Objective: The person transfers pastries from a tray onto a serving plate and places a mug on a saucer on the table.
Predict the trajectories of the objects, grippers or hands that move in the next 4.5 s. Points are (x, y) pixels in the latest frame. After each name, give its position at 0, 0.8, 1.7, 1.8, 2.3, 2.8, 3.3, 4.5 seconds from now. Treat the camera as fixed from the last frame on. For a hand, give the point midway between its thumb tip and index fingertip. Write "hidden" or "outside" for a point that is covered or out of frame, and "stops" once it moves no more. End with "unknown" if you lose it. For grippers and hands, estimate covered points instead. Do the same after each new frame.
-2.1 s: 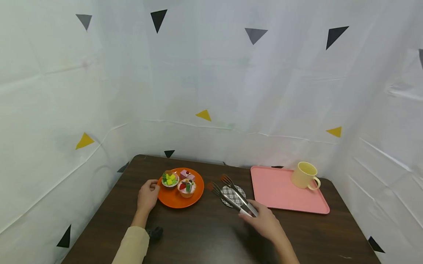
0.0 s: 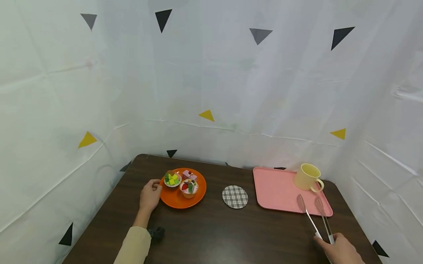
left hand: (164, 181) (164, 180) (158, 180) (158, 176) (204, 179) (226, 183) (228, 183) (226, 186)
right hand: (321, 238) (321, 239) (332, 221) (334, 217) (324, 191) (320, 181) (320, 178) (310, 181)

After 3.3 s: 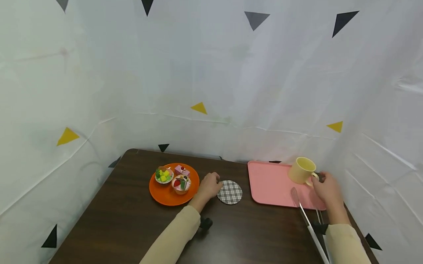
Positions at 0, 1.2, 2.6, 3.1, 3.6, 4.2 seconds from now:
yellow mug: (302, 170) (301, 171) (298, 168) (292, 166) (278, 165) (256, 171)
right hand: (315, 173) (305, 176) (303, 172) (298, 171) (286, 172) (267, 178)

